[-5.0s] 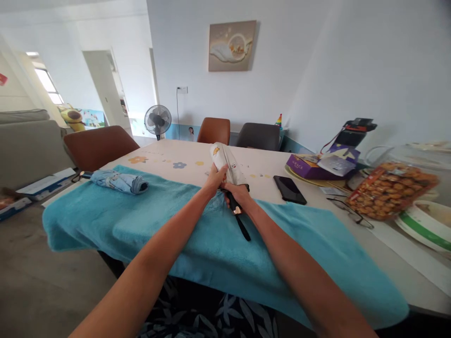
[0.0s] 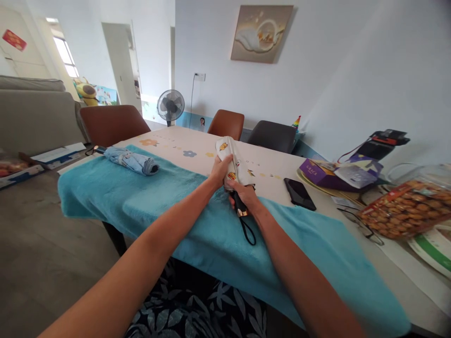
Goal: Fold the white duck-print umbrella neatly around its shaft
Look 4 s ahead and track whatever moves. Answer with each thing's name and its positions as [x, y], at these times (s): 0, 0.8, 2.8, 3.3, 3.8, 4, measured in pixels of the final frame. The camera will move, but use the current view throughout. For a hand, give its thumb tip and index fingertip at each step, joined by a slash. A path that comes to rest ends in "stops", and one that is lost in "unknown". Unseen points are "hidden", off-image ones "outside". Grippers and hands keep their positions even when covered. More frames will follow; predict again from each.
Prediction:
right hand: [226, 180]/[228, 188] [225, 183]/[223, 193] [225, 172]/[235, 170] unknown

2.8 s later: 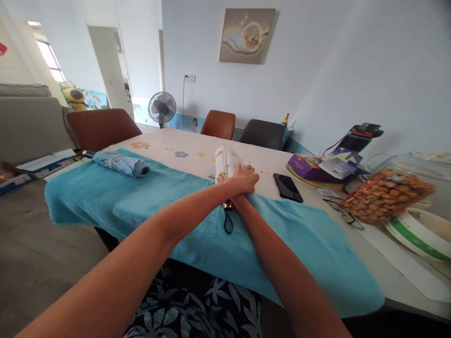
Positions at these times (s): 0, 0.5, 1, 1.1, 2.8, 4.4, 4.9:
white duck-print folding umbrella: [225, 167] [224, 167] [221, 167] [221, 168] [219, 168] [209, 162] [209, 163]
left hand: [248, 188]/[254, 186] [255, 175]/[256, 170] [205, 158]/[204, 158] [199, 164]/[199, 164] [217, 149]/[224, 152] [208, 154]/[206, 153] [240, 179]/[245, 177]

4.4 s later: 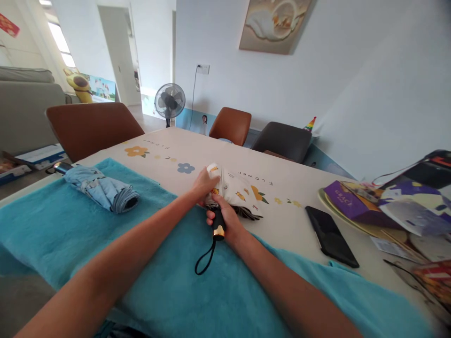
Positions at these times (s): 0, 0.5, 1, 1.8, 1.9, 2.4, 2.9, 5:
white duck-print folding umbrella: [219, 189] [219, 188] [221, 186] [223, 183] [227, 182] [218, 181] [219, 182] [233, 183]
left hand: [219, 177]/[215, 172] [261, 219]/[267, 215] [274, 183]/[273, 187] [188, 166]/[188, 168] [188, 168]/[187, 170] [197, 168]/[194, 176] [189, 172]/[189, 167] [243, 207]/[251, 198]

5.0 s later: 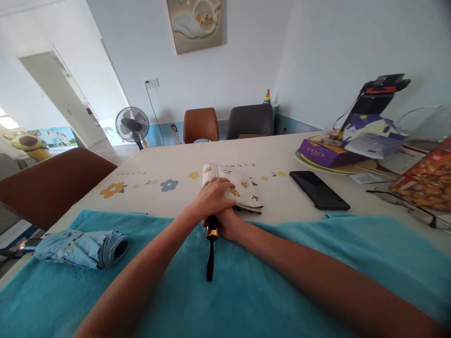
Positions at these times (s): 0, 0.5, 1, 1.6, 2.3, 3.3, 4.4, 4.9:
white duck-print folding umbrella: [215, 183] [218, 188] [217, 187] [212, 187] [209, 187] [210, 187] [215, 187] [225, 191]
left hand: [233, 201]/[237, 189] [214, 180]/[216, 179] [185, 167]/[189, 159] [172, 188]/[173, 183] unknown
right hand: [210, 194]/[205, 200] [202, 202]/[203, 206] [202, 197]/[205, 202] [207, 195]/[207, 207] [201, 209]/[204, 218] [201, 201]/[203, 209] unknown

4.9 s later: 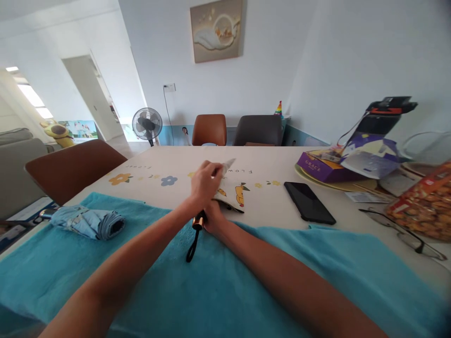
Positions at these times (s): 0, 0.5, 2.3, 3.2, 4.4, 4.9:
white duck-print folding umbrella: [214, 189] [203, 187] [198, 185] [193, 186] [198, 188] [195, 187]
left hand: [221, 170]/[223, 170] [171, 182]/[170, 179] [198, 176]/[190, 169] [193, 177]/[201, 181] [202, 183]/[195, 173] [228, 205]/[233, 205]

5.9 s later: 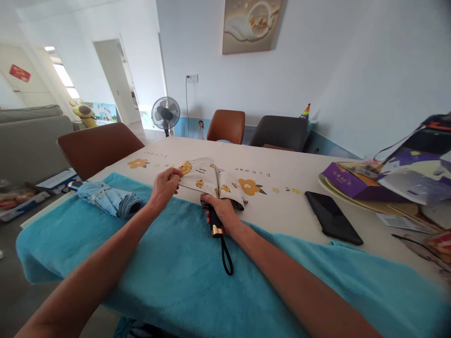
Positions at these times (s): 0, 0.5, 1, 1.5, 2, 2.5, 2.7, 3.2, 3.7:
white duck-print folding umbrella: [213, 183] [210, 183] [215, 181] [215, 180] [216, 177] [213, 176] stops
left hand: [178, 177]/[182, 176] [177, 183]/[184, 180] [211, 171]/[206, 165] [212, 166]/[221, 175] [206, 173]/[214, 178] [210, 177]/[207, 177] [209, 175]/[206, 173] [216, 164]/[220, 169] [213, 167]/[216, 172]
right hand: [201, 195]/[206, 202] [205, 195]/[206, 204] [204, 199]/[206, 205] [209, 194]/[208, 206] [216, 187]/[212, 196] [212, 187]/[207, 198] [212, 185]/[208, 197] [209, 190]/[211, 204] [208, 191]/[207, 201]

